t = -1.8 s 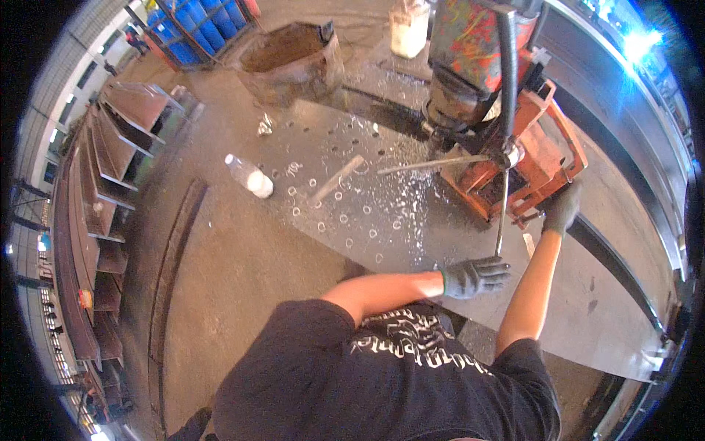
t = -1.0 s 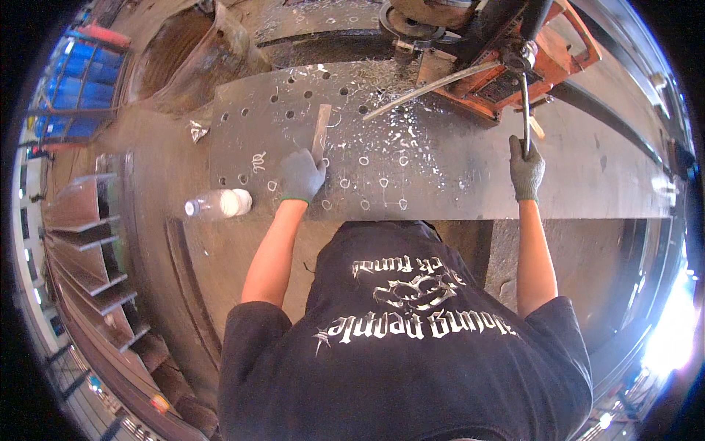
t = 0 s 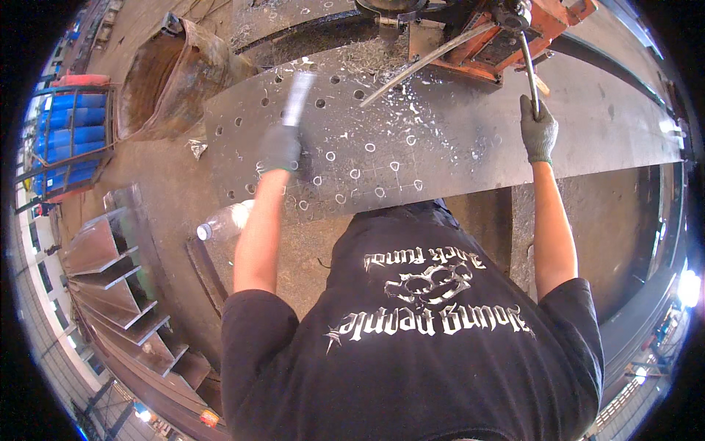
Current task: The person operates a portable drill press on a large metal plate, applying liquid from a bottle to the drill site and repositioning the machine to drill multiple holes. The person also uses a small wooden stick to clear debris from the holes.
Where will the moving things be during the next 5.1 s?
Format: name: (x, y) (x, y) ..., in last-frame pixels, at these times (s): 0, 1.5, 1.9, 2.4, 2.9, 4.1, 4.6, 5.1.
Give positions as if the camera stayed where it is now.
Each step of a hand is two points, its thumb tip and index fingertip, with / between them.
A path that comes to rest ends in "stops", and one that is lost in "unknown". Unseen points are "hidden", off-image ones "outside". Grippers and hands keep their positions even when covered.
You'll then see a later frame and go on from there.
flat wooden stick: (295, 105) hidden (330, 78) (381, 135) (219, 127) (281, 145) stops
orange portable drill press: (490, 33) (488, 45) (491, 47) (493, 48) (488, 48) (487, 39) (488, 33) (494, 21)
left hand: (293, 130)/(288, 135) (337, 41)/(338, 36) (326, 75)/(318, 71) (376, 140)/(372, 141) (230, 140)/(228, 144) (459, 149)/(458, 126) (303, 152)/(292, 152) (379, 165)/(367, 147)
right hand: (522, 98)/(527, 112) (473, 92)/(472, 103) (476, 94)/(474, 105) (474, 93)/(475, 103) (474, 91)/(474, 100) (468, 93)/(472, 102) (468, 96)/(470, 102) (473, 91)/(472, 101)

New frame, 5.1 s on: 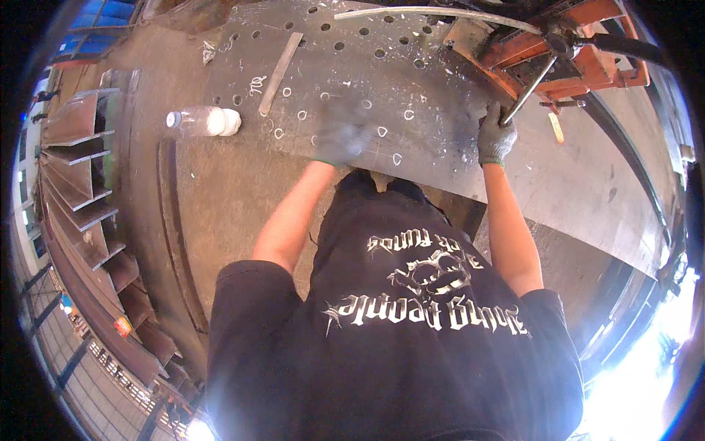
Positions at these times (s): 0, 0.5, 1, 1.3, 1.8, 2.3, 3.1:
flat wooden stick: (280, 74) (282, 66) (327, 95) (342, 129) (380, 120) (293, 144) (309, 120)
orange portable drill press: (545, 53) (546, 49) (540, 50) (539, 46) (538, 41) (535, 54) (531, 65)
left hand: (370, 128)/(366, 107) (292, 82)/(280, 76) (338, 108)/(333, 105) (341, 157)/(339, 153) (371, 143)/(362, 137) (293, 149)/(288, 153) (315, 123)/(298, 121)
right hand: (493, 102)/(487, 111) (493, 101)/(488, 111) (489, 100)/(487, 108) (487, 100)/(485, 108) (487, 102)/(485, 106) (496, 110)/(496, 115) (528, 135)/(525, 142)

